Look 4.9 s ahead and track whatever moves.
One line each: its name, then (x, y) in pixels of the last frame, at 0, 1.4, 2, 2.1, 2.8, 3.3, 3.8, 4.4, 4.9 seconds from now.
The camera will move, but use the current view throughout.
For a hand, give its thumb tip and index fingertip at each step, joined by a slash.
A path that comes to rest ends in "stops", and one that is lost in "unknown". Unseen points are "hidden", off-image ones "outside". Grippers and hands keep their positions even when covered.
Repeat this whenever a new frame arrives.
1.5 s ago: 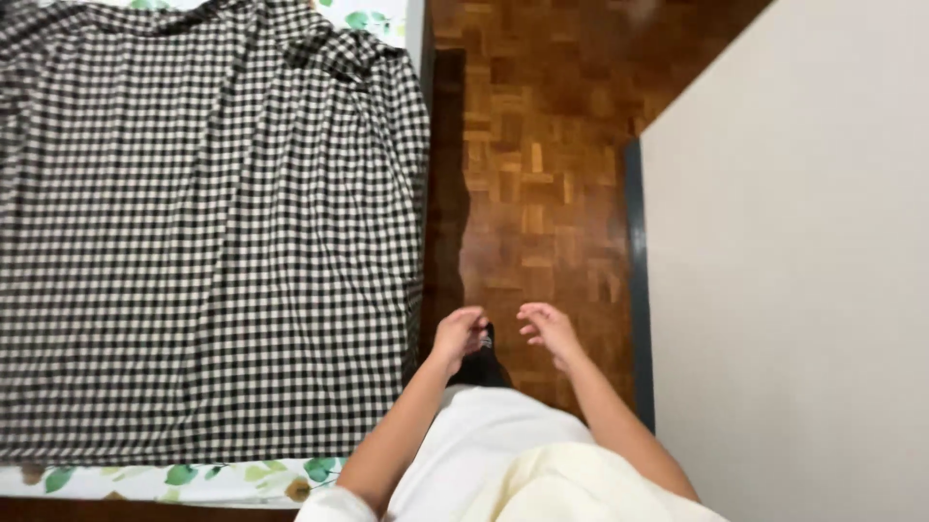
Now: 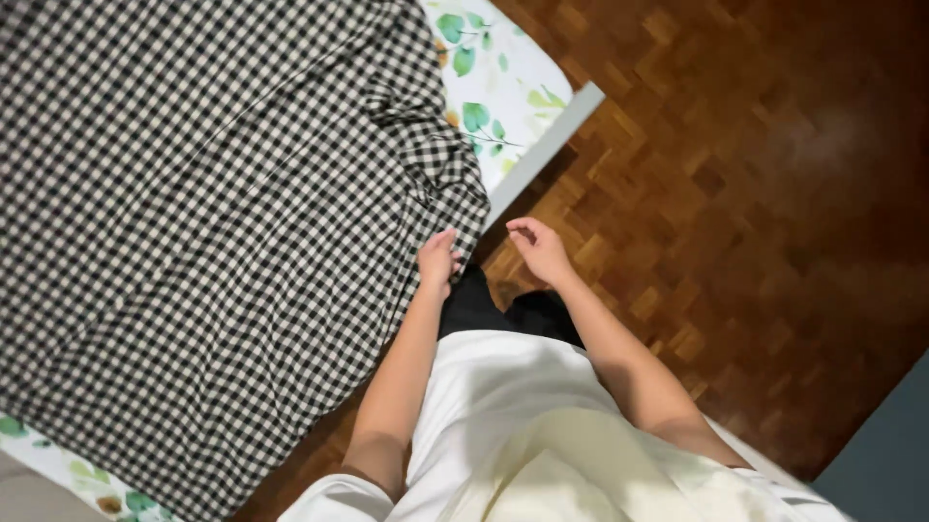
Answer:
black-and-white checkered blanket: (203, 210) (310, 238) (376, 235) (373, 240) (294, 199) stops
left hand: (451, 237)/(453, 235) (546, 161)/(536, 162) (623, 152)/(615, 158) (636, 162)/(618, 161) outside outside outside outside outside
right hand: (513, 238)/(508, 229) (556, 135)/(552, 133) (615, 131)/(607, 135) (622, 137)/(616, 139) outside outside outside outside outside

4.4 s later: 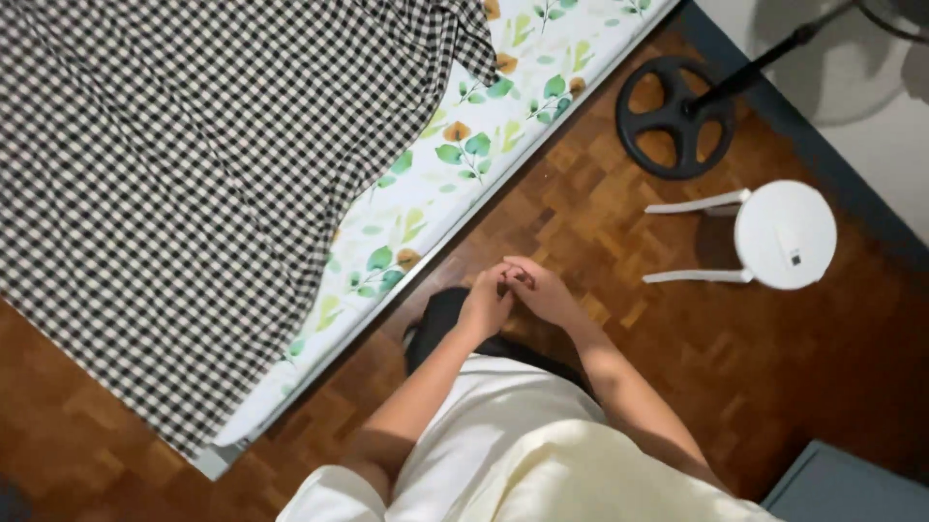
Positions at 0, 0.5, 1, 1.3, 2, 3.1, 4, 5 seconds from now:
black-and-white checkered blanket: (189, 167) (189, 167) (189, 167) (189, 167) (268, 186) (296, 177) (327, 147) (333, 137)
left hand: (520, 292)/(518, 267) (524, 196)/(514, 183) (472, 145)/(458, 137) (418, 181)/(395, 173) (402, 177)/(386, 152) (482, 135)/(472, 137) (498, 118)/(498, 112) (520, 127)/(519, 130)
right hand: (508, 285)/(503, 262) (527, 198)/(519, 183) (509, 126)/(493, 101) (488, 123)/(460, 100) (446, 110)/(443, 108) (484, 69)/(481, 38) (562, 56)/(561, 61) (567, 78)/(574, 91)

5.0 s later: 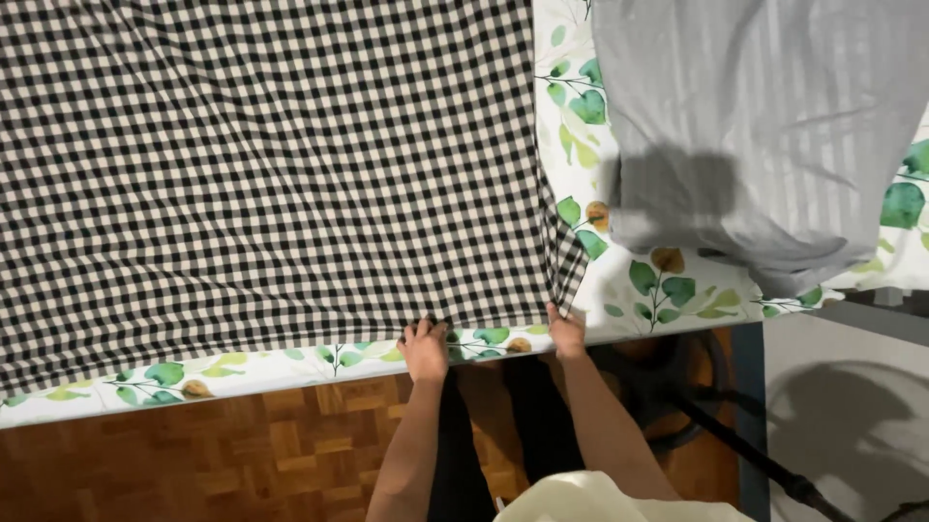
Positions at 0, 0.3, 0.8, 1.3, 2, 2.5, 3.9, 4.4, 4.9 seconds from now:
black-and-white checkered blanket: (276, 174) (286, 176) (299, 182) (328, 187) (274, 231) (249, 237) (108, 230) (107, 248) (113, 250)
left hand: (446, 331)/(447, 329) (442, 343)/(444, 332) (504, 321)/(505, 300) (514, 337)/(514, 321) (329, 326)/(332, 338) (342, 360)/(350, 364) (60, 364)/(90, 373) (17, 399)/(54, 403) (31, 381)/(60, 385)
right hand: (554, 300)/(552, 317) (547, 312)/(550, 326) (597, 258)/(602, 262) (621, 306)/(611, 314) (438, 331)/(435, 341) (431, 340)/(436, 347) (181, 364)/(170, 342) (176, 377)/(170, 364) (160, 388)/(152, 371)

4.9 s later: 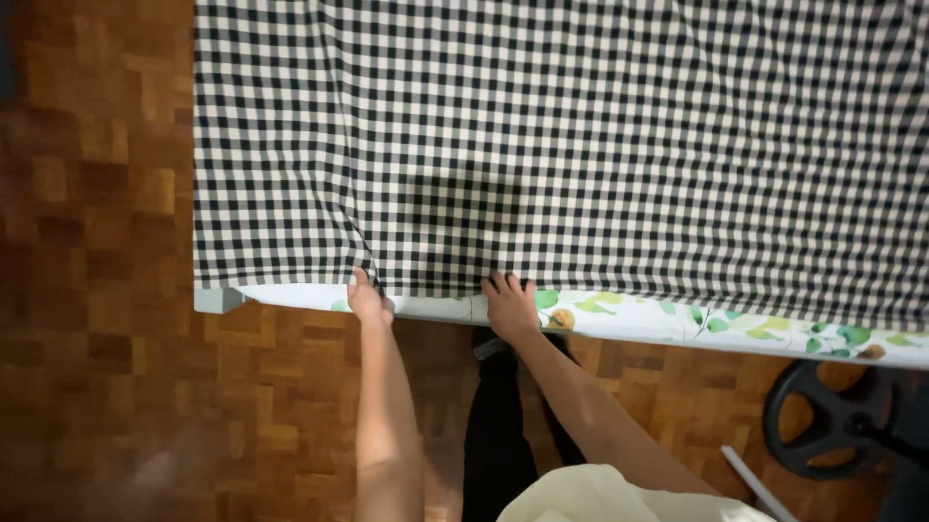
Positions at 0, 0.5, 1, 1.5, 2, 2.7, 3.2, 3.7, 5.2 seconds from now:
black-and-white checkered blanket: (559, 149) (549, 132) (466, 142) (462, 165) (526, 123) (526, 123) (526, 123) (526, 123) (861, 103)
left hand: (354, 262)/(361, 273) (319, 263)/(317, 280) (237, 260)/(252, 273) (218, 278)/(231, 283) (298, 312)/(285, 309) (571, 388)/(562, 361) (696, 392)/(689, 366) (818, 341)/(811, 317) outside
right hand: (490, 301)/(485, 281) (455, 302)/(445, 267) (332, 294)/(332, 268) (317, 288)/(316, 283) (327, 339)/(332, 324) (618, 446)/(626, 430) (749, 440)/(760, 428) (915, 398)/outside outside

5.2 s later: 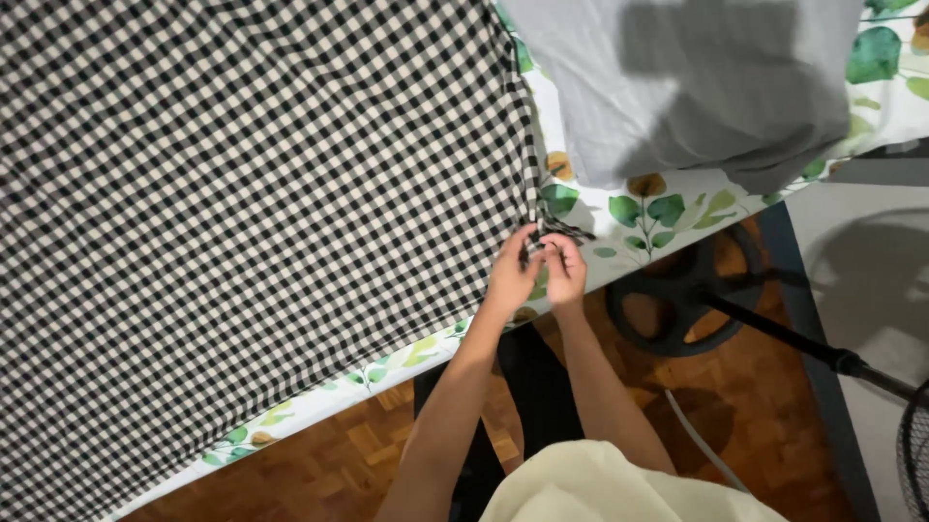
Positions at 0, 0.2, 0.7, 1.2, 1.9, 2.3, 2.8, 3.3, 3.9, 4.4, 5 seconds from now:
black-and-white checkered blanket: (247, 203) (224, 227) (149, 286) (191, 282) (189, 277) (168, 279) (148, 267) (133, 274) (131, 288) (136, 293) (142, 285)
left hand: (541, 251)/(533, 225) (525, 269)/(524, 240) (414, 284)/(403, 268) (352, 313)/(341, 317) (321, 286)/(308, 292) (326, 286)/(316, 293) (323, 282)/(311, 283) (296, 263)/(304, 265) (266, 346)/(241, 349) (242, 336)/(249, 338) (265, 361)/(242, 364)
right hand: (547, 244)/(541, 237) (544, 242)/(558, 232) (380, 254)/(373, 237) (368, 319)/(365, 298) (426, 293)/(428, 273) (406, 299)/(402, 284) (406, 307)/(404, 293) (387, 311)/(385, 299) (357, 352)/(349, 343) (422, 299)/(417, 287) (451, 320)/(451, 308)

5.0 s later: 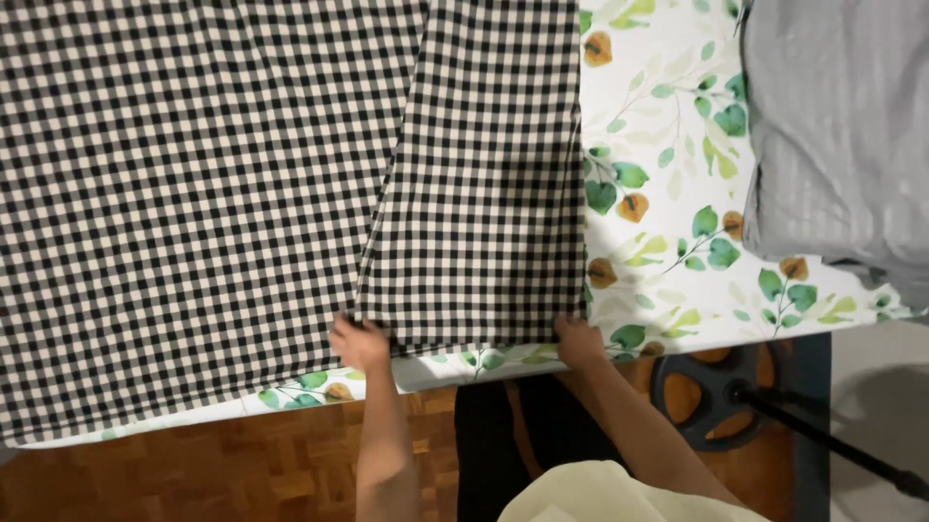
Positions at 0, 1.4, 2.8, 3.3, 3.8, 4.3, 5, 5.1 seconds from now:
black-and-white checkered blanket: (283, 193) (269, 57) stops
left hand: (363, 317)/(341, 311) outside outside outside outside outside outside outside
right hand: (562, 338)/(562, 327) outside outside outside outside outside outside outside

